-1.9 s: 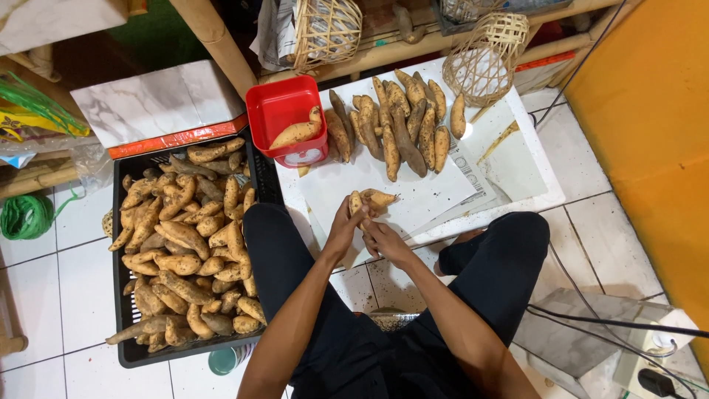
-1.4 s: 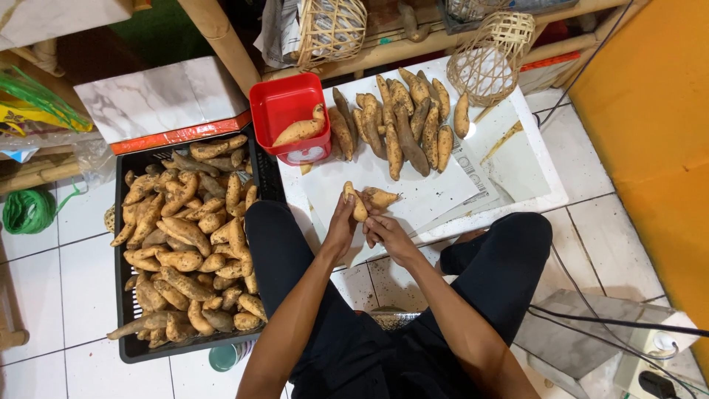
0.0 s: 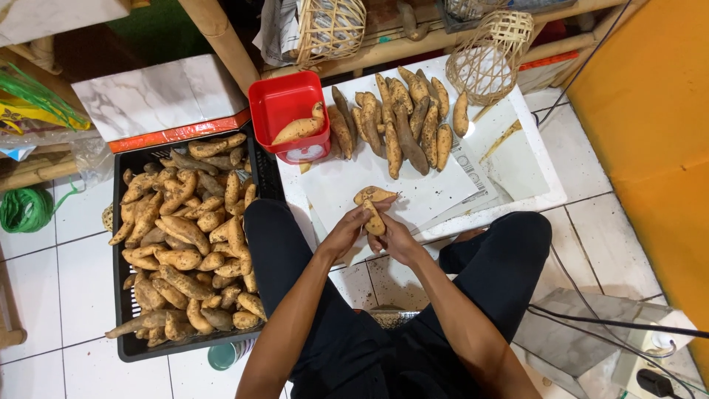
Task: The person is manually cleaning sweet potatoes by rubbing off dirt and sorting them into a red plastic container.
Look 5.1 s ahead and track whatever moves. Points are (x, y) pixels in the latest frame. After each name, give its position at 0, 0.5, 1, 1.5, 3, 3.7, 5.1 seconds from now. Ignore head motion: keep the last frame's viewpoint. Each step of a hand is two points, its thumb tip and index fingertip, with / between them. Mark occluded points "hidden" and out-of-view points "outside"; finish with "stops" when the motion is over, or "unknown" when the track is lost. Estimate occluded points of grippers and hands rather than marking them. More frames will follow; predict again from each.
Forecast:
small curved pale sweet potato: (373, 218) (366, 213) (365, 232) (376, 219) (378, 217) (372, 223) (369, 204)
left hand: (375, 207)/(391, 202) (369, 201)/(378, 197) (363, 197)/(365, 218) (376, 206)/(375, 192) (384, 218)/(386, 201) (372, 204)/(381, 209) (383, 208)/(380, 195)
right hand: (379, 210)/(366, 228) (371, 214)/(358, 216) (358, 235)/(364, 244) (383, 205)/(366, 218) (388, 202)/(369, 214) (372, 216)/(361, 229) (381, 204)/(371, 223)

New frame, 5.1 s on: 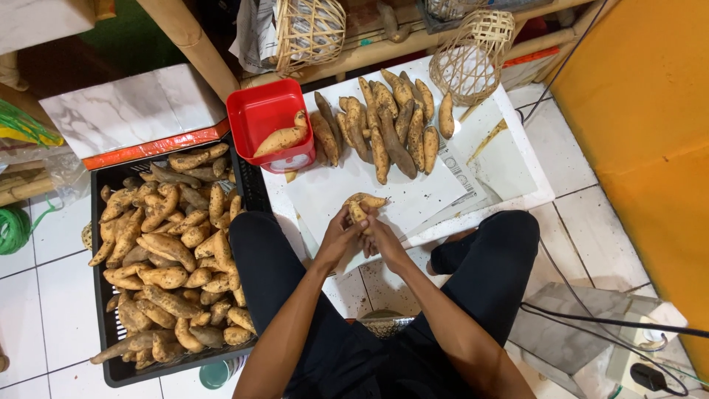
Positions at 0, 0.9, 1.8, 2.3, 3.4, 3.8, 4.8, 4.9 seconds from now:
small curved pale sweet potato: (358, 215) (350, 216) (356, 225) (357, 222) (230, 112) (261, 113) (258, 125) (261, 125)
left hand: (372, 220)/(369, 206) (358, 213)/(358, 204) (360, 218)/(365, 212) (372, 219)/(373, 212) (233, 102)/(233, 96) (268, 115)/(261, 102) (263, 129)/(258, 114) (265, 129)/(255, 115)
right hand: (371, 214)/(361, 233) (373, 216)/(367, 238) (353, 238)/(365, 254) (356, 243)/(366, 233) (355, 234)/(363, 247) stops

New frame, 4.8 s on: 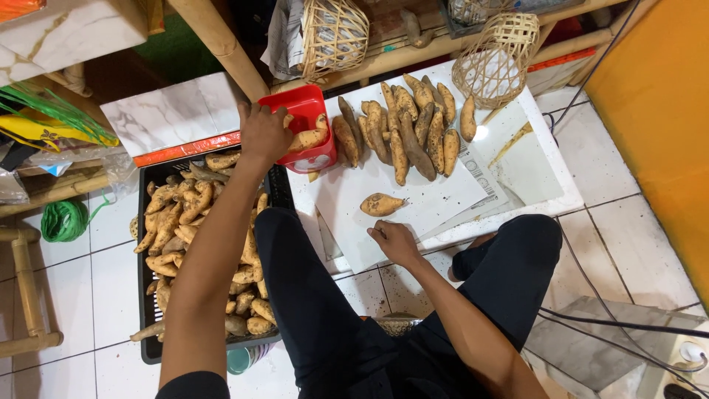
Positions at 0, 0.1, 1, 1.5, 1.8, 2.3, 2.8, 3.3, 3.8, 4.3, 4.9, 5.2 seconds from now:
plump tapered sweet potato: (381, 205) (381, 205) (381, 205) (378, 204) (381, 202) (377, 212) (366, 210) (358, 209) (377, 214) (387, 227) stops
left hand: (287, 128)/(284, 114) (289, 128)/(281, 115) (295, 118)/(287, 109) (377, 217)/(379, 218) (373, 217)/(374, 212) (377, 214)/(370, 195) (366, 206)/(363, 197) (350, 201)/(354, 193) (377, 217)/(371, 201) (385, 222)/(393, 219) (401, 240)/(390, 217) (384, 217)/(390, 222)
right hand: (371, 229)/(378, 240) (371, 230)/(378, 241) (372, 227)/(378, 240) (386, 225)/(378, 194) (387, 215)/(386, 191) (378, 223)/(378, 204) (379, 221)/(376, 208) (405, 200)/(399, 220) (408, 199)/(401, 210) (405, 199)/(393, 207) (402, 202)/(390, 209) (386, 215)/(384, 206)

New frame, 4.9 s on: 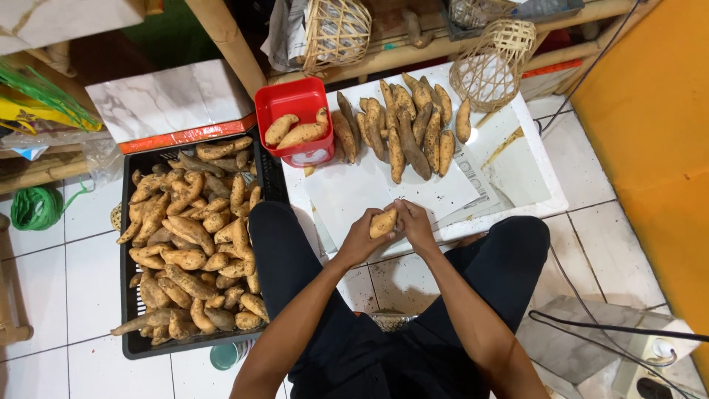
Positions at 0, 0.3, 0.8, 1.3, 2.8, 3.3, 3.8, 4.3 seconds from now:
left hand: (397, 237)/(386, 214) (381, 214)/(386, 219) (386, 218)/(385, 218) (389, 217)/(384, 225) (395, 237)/(379, 224) (392, 231)/(378, 224) (388, 236)/(377, 214) (391, 220)/(386, 215)
right hand: (398, 200)/(386, 207) (383, 212)/(381, 204) (386, 209)/(382, 209) (395, 203)/(385, 211) (380, 222)/(383, 204) (379, 217)/(380, 207) (380, 213)/(374, 209) (390, 209)/(386, 197)

